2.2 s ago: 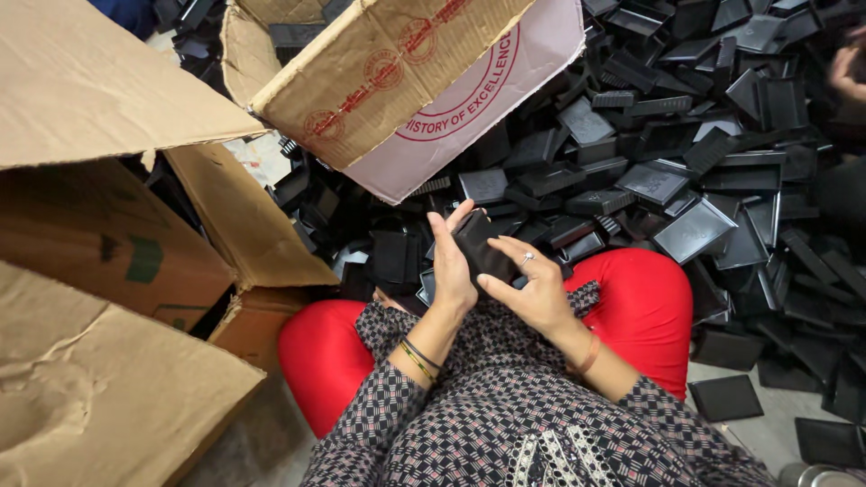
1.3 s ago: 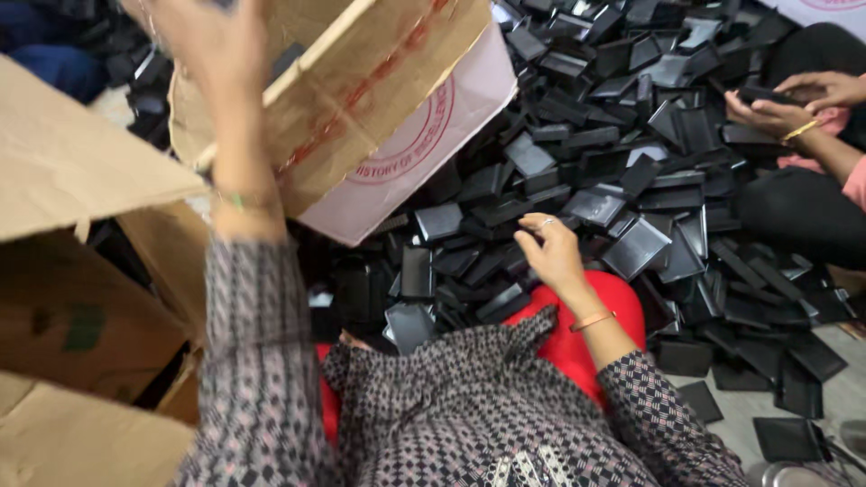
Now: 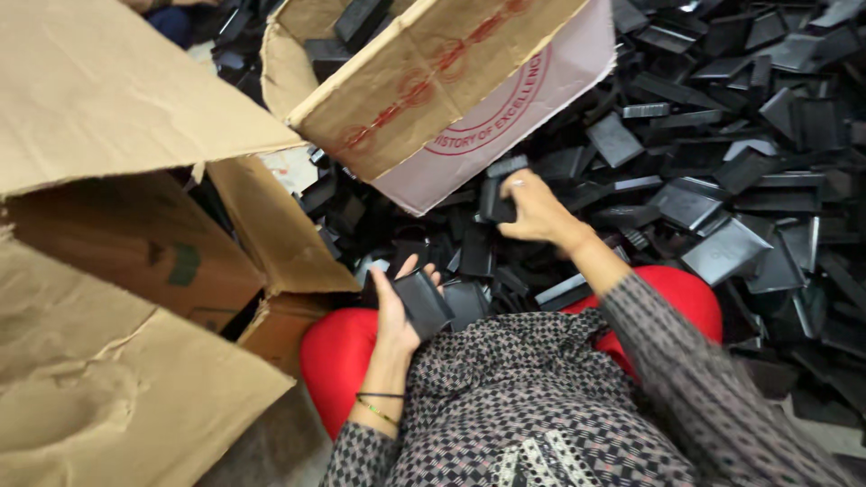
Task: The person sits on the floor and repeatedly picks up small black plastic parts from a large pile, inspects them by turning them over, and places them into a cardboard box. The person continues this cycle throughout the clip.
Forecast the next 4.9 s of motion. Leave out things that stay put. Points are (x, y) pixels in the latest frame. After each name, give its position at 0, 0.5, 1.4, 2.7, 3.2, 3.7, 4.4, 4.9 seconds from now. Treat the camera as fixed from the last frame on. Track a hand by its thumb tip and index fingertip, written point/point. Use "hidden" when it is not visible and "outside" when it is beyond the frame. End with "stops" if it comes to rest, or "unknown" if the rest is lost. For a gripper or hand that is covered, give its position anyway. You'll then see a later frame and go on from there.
black plastic case half: (421, 304) (485, 281) hidden hidden hidden hidden hidden hidden
black plastic case half: (498, 193) (493, 272) hidden hidden hidden hidden hidden hidden
black plastic case half: hidden (512, 198) (513, 192) (535, 265) (577, 249) (561, 240) (548, 243) outside
black plastic case half: hidden hidden hidden (559, 221) (581, 243) (559, 234) (544, 239) outside
left hand: (374, 263)/(416, 252) (456, 232)/(486, 230) unknown
right hand: (504, 227)/(505, 196) (491, 284)/(494, 254) (500, 215)/(502, 207) (553, 248)/(584, 209) (574, 266)/(588, 232) (580, 259)/(578, 232) (561, 264)/(553, 255) (612, 219)/(638, 193)

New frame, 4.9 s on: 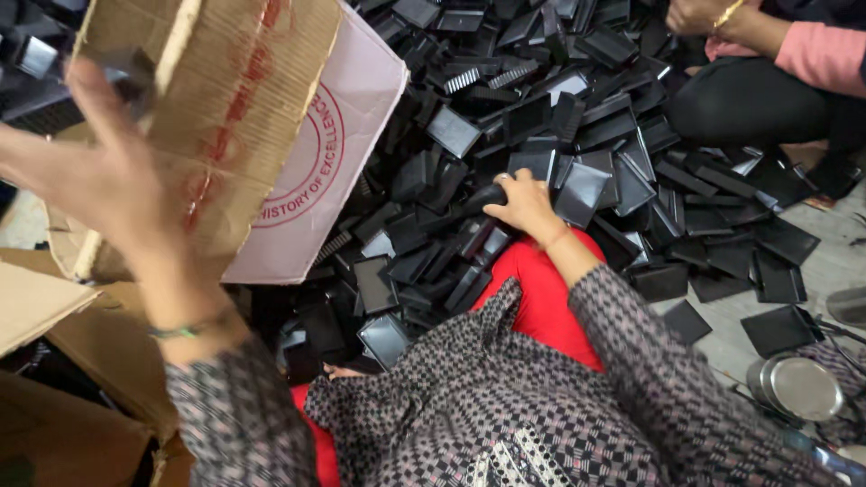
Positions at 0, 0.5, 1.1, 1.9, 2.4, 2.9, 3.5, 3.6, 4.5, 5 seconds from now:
black plastic case half: (484, 200) (401, 279) (431, 336) (405, 282) (391, 286) (35, 58) hidden hidden hidden hidden
black plastic case half: hidden hidden (472, 215) (410, 277) (396, 280) (33, 51) hidden hidden hidden hidden
black plastic case half: hidden hidden hidden hidden hidden (412, 180) (372, 266) (372, 285) (370, 269) (381, 334)
left hand: (141, 117)/(39, 116) (363, 261)/(373, 211) (417, 284)/(433, 279) (359, 252)/(391, 234) (388, 263)/(379, 235) (83, 82)/outside (356, 250)/(351, 219) (362, 262)/(350, 241) (358, 250)/(350, 240) (363, 303)/(364, 297)
right hand: (486, 208)/(497, 175) (466, 263)/(458, 266) (500, 229)/(499, 215) (416, 304)/(410, 257) (420, 287)/(412, 275) (422, 194)/(414, 160) (420, 157)/(423, 159) (419, 94)/(424, 86) (432, 206)/(436, 200) (444, 221)/(443, 198)

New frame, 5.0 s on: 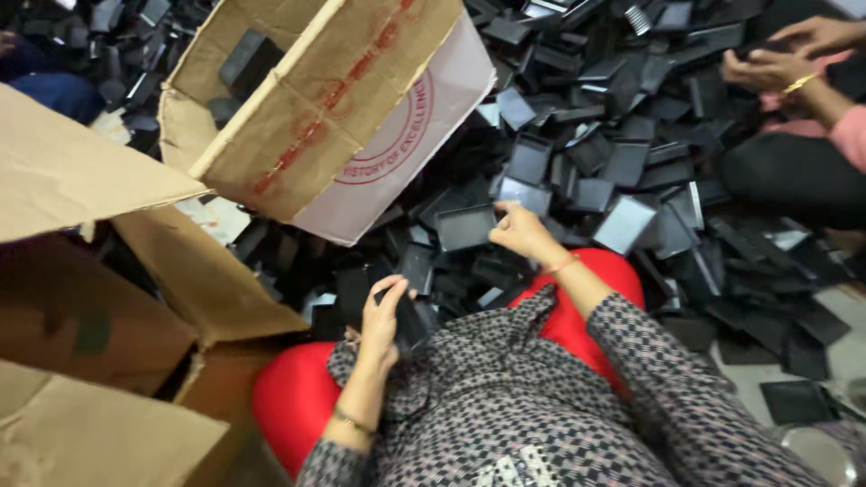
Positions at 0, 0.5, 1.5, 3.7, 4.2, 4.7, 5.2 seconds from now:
black plastic case half: (410, 321) (426, 325) (430, 348) (362, 339) (404, 339) (401, 340) (416, 321)
black plastic case half: (465, 227) (442, 276) (454, 313) hidden hidden hidden hidden
black plastic case half: hidden hidden hidden hidden hidden (470, 253) (424, 287)
left hand: (401, 286)/(402, 282) (418, 291)/(413, 283) (414, 300)/(437, 297) (314, 308)/(341, 303) (377, 296)/(398, 296) (375, 297)/(394, 293) (407, 280)/(416, 273)
right hand: (493, 230)/(495, 209) (470, 299)/(470, 278) (454, 341)/(458, 298) unknown

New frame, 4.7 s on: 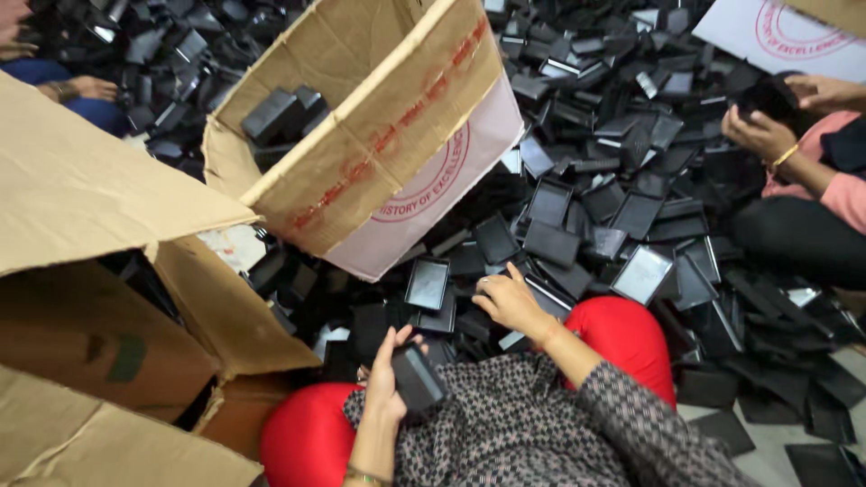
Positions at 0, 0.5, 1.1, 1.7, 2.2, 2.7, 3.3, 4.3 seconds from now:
black plastic case half: (417, 377) (437, 358) (441, 354) (446, 356) (365, 188) hidden hidden hidden
black plastic case half: (490, 291) (448, 323) (446, 347) (449, 349) (370, 182) hidden hidden hidden
black plastic case half: hidden hidden hidden hidden (512, 310) (463, 345) (419, 373) (438, 320)
black plastic case half: (552, 243) (552, 243) (552, 243) (552, 243) (552, 243) (552, 243) (549, 253) (450, 320)
left hand: (392, 332)/(411, 328) (430, 315)/(438, 309) (433, 331)/(418, 310) (430, 328)/(429, 326) (344, 194)/(331, 199) (447, 310)/(416, 287) (372, 330)/(415, 323) (440, 304)/(427, 286)
right hand: (475, 301)/(478, 290) (447, 347)/(459, 299) (445, 388)/(447, 341) (468, 357)/(460, 330) (500, 323)/(509, 300) (480, 357)/(479, 345) (550, 282)/(556, 257) (453, 338)/(453, 305)

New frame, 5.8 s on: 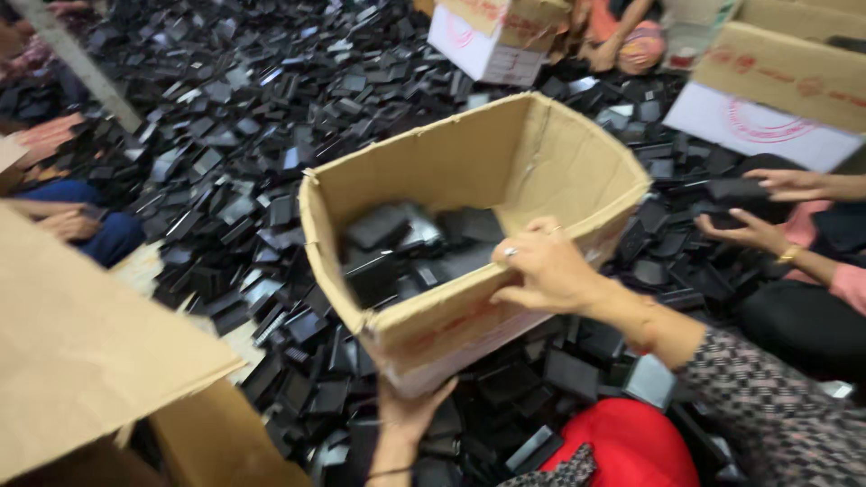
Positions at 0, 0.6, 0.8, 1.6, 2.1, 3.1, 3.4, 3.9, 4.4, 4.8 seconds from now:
cardboard box with red tape and white printed side: (467, 243) (337, 98) (335, 134) (391, 189) (382, 174) (368, 231) stops
left hand: (379, 360)/(412, 345) (280, 176)/(300, 169) (282, 163)/(259, 165) (322, 272)/(313, 253) (314, 228)/(312, 238) (371, 293)/(371, 298) (423, 335)/(406, 338) (457, 353)/(423, 336) (403, 439)/(392, 418) (435, 475)/(458, 472)
right hand: (493, 299)/(494, 259) (407, 107)/(407, 94) (370, 191)/(369, 177) (455, 248)/(444, 246) (452, 205)/(445, 198) (440, 284)/(455, 275) (468, 301)/(468, 290) (521, 338)/(520, 321) (573, 395)/(574, 382) (536, 452)/(531, 437)

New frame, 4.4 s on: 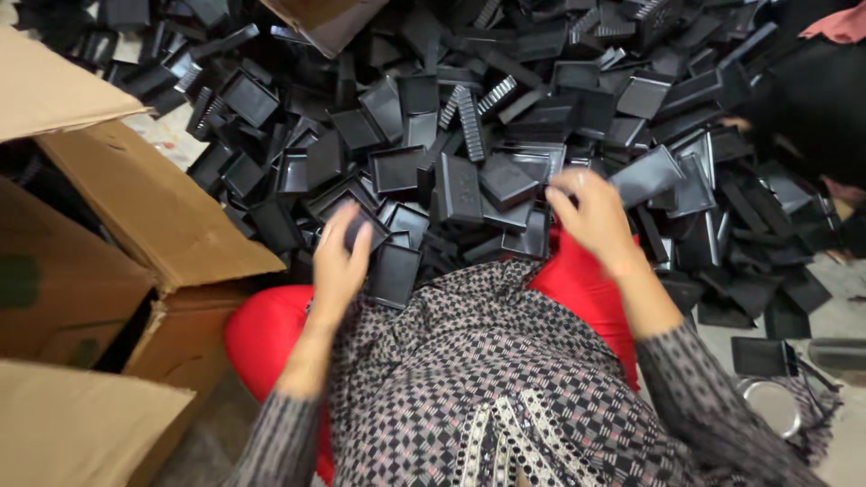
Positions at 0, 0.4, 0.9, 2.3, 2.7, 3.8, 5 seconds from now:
black plastic case half: hidden (481, 231) (390, 298) (399, 242) (396, 234) hidden hidden
black plastic case half: hidden hidden (581, 201) (406, 235) (397, 219) hidden hidden
left hand: (369, 230)/(358, 212) (400, 262)/(423, 261) (381, 277)/(377, 248) (357, 215)/(371, 197) (384, 214)/(367, 179) (343, 269)/(342, 265) (277, 295)/(324, 272)
right hand: (547, 196)/(551, 184) (499, 245)/(496, 232) (573, 191)/(576, 180) (404, 262)/(402, 224) (426, 224)/(416, 206) outside (383, 181)/(388, 126)

